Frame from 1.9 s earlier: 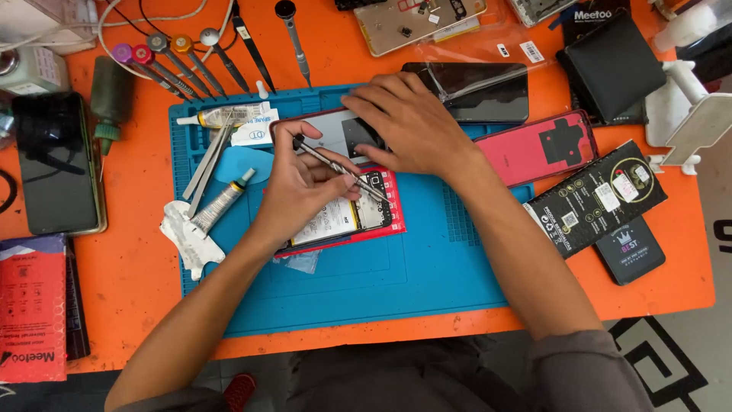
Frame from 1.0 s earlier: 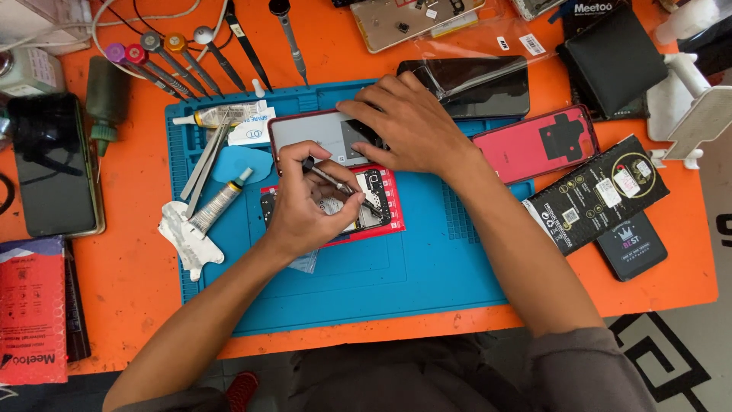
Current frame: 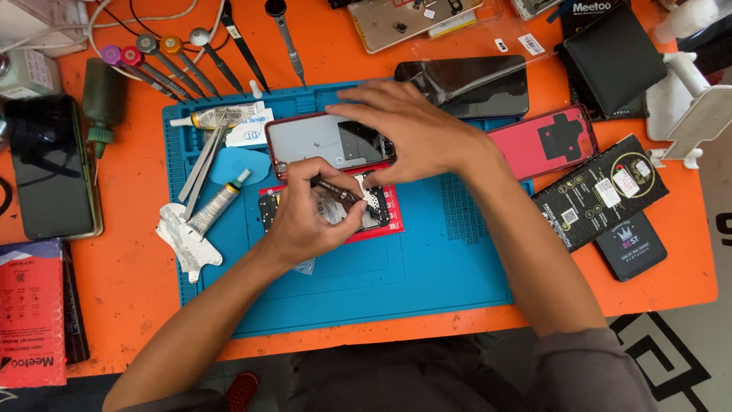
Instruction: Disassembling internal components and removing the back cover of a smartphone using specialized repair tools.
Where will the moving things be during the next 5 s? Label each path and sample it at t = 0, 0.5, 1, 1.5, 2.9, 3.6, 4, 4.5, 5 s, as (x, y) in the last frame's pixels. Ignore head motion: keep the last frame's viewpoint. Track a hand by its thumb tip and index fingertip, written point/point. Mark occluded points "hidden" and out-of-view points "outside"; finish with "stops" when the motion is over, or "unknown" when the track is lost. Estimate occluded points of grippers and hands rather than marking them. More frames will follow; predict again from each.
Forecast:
silver precision screwdriver with black cap: (341, 193) (341, 189) (338, 186) (343, 193) hidden hidden (247, 133) (247, 143) (318, 187)
left hand: (367, 207)/(337, 177) (359, 198)/(331, 166) (355, 194)/(321, 161) (364, 201)/(335, 173) (405, 228)/(399, 224) (400, 222)/(389, 218) (271, 132)/(225, 110) (269, 140)/(226, 119) (331, 198)/(307, 151)
right hand: (367, 183)/(329, 110) (393, 217)/(396, 208) (389, 219)/(393, 208) (389, 218)/(392, 207) (376, 199)/(369, 180) (379, 194)/(367, 177) (374, 193)/(362, 175) (371, 192)/(362, 175) (362, 208)/(355, 181)

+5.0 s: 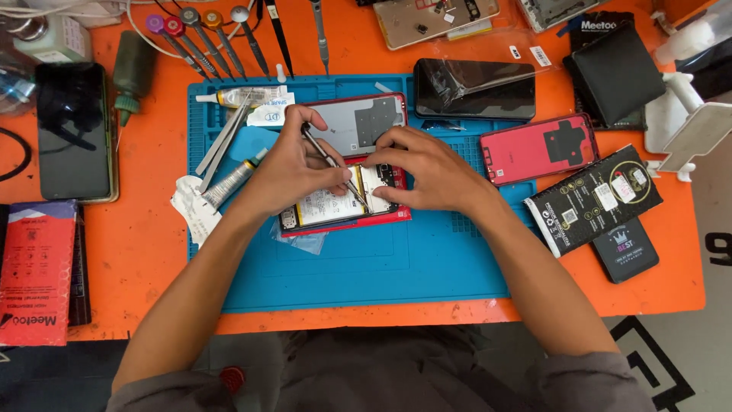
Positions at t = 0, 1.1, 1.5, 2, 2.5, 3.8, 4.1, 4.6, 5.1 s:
silver precision screwdriver with black cap: (335, 167) (335, 168) hidden hidden hidden (284, 126) (296, 130) (306, 133) (316, 138)
left hand: (347, 178)/(328, 131) (346, 180)/(328, 134) (378, 213)/(375, 201) (368, 209)/(369, 193) (373, 208)/(373, 199) (296, 135)/(270, 99) (303, 138)/(287, 103) (315, 145)/(282, 97) (328, 153)/(294, 107)
right hand: (375, 191)/(370, 165) (375, 190)/(369, 162) (377, 190)/(371, 162) (377, 193)/(372, 163) (375, 192)/(366, 163) (374, 188)/(370, 164) (374, 187)/(369, 165) (378, 177)/(371, 159) (375, 172)/(370, 172)

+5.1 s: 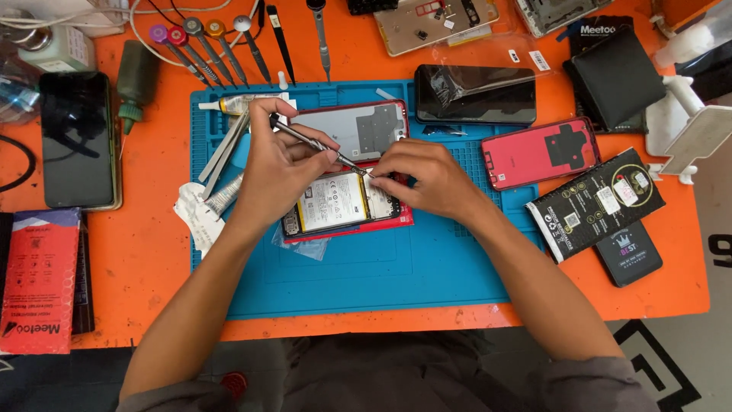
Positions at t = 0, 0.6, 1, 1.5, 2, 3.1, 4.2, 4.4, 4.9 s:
silver precision screwdriver with black cap: (318, 145) (327, 157) (343, 180) (361, 194) hidden (279, 121) (318, 140) stops
left hand: (330, 160)/(295, 116) (339, 165)/(311, 133) (350, 183)/(344, 154) (371, 201)/(370, 175) (365, 196)/(375, 174) (291, 129)/(260, 102) (324, 151)/(289, 111) (327, 150)/(290, 110) (329, 147)/(289, 116)
right hand: (376, 179)/(371, 178) (377, 179)/(374, 169) (381, 184)/(374, 173) (378, 186)/(372, 174) (380, 186)/(374, 176) (381, 186)/(372, 173) (378, 172)/(371, 160) (378, 172)/(373, 167) (383, 163)/(381, 160)

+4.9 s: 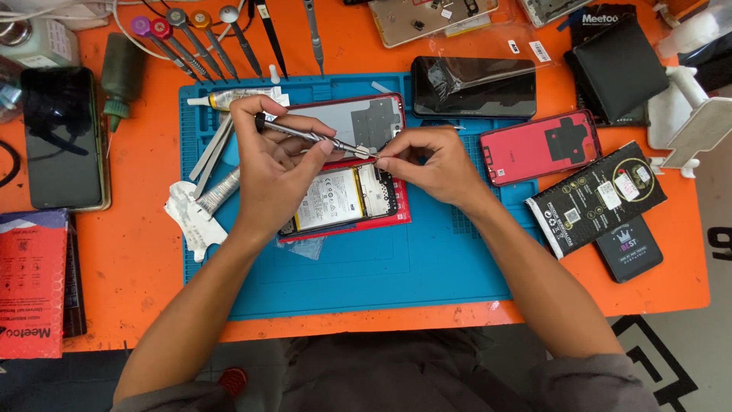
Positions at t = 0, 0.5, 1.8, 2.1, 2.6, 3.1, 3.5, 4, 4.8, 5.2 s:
silver precision screwdriver with black cap: (315, 137) (319, 137) (323, 139) (320, 137) (320, 149) (328, 152) (342, 155) (348, 159) (377, 179) (372, 170)
left hand: (323, 145)/(280, 113) (328, 144)/(282, 118) (333, 148)/(288, 121) (328, 142)/(283, 116) (336, 152)/(290, 112) (341, 156)/(321, 120) (351, 157)/(327, 121) (357, 165)/(334, 127) (387, 184)/(387, 161) (376, 177)/(390, 148)
right hand: (379, 160)/(377, 158) (385, 152)/(383, 147) (380, 155)/(380, 150) (378, 160)/(377, 153) (385, 148)/(383, 144) (383, 154)/(380, 150) stops

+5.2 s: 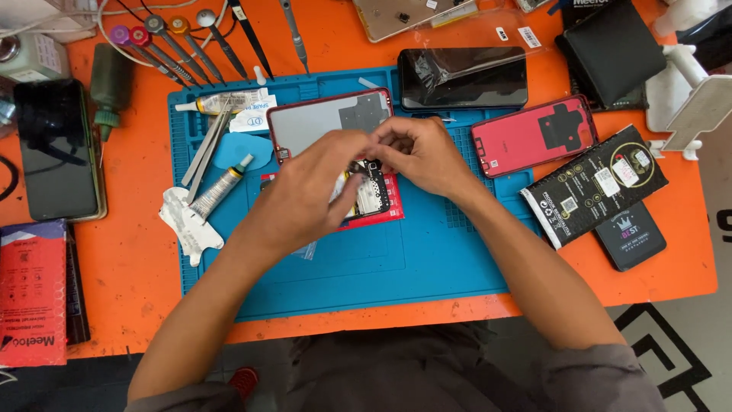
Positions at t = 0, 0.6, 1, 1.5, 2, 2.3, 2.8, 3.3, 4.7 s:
silver precision screwdriver with black cap: (356, 167) (364, 164) (352, 160) (337, 156) (323, 152) (297, 130) (299, 134) (298, 135) (320, 154)
left hand: (361, 174)/(373, 145) (367, 172)/(374, 137) (374, 185)/(394, 157) (365, 186)/(373, 156) (329, 162)/(308, 125) (302, 132)/(258, 96) (306, 137)/(260, 102) (306, 137)/(258, 106) (331, 148)/(296, 125)

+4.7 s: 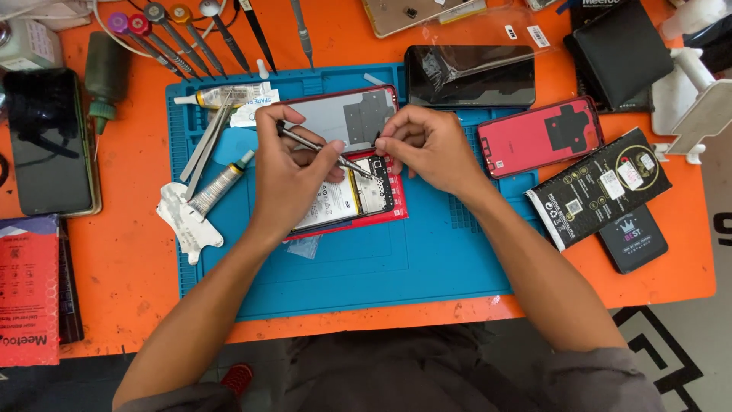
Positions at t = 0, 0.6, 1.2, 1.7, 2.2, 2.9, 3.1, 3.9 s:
silver precision screwdriver with black cap: (325, 152) (338, 165) (340, 162) (340, 162) (346, 170) hidden hidden hidden
left hand: (336, 146)/(301, 121) (354, 162)/(320, 134) (353, 159)/(320, 133) (353, 159)/(320, 133) (359, 171)/(330, 147) (404, 183)/(402, 175) (399, 175)/(390, 164) (399, 180)/(401, 175)

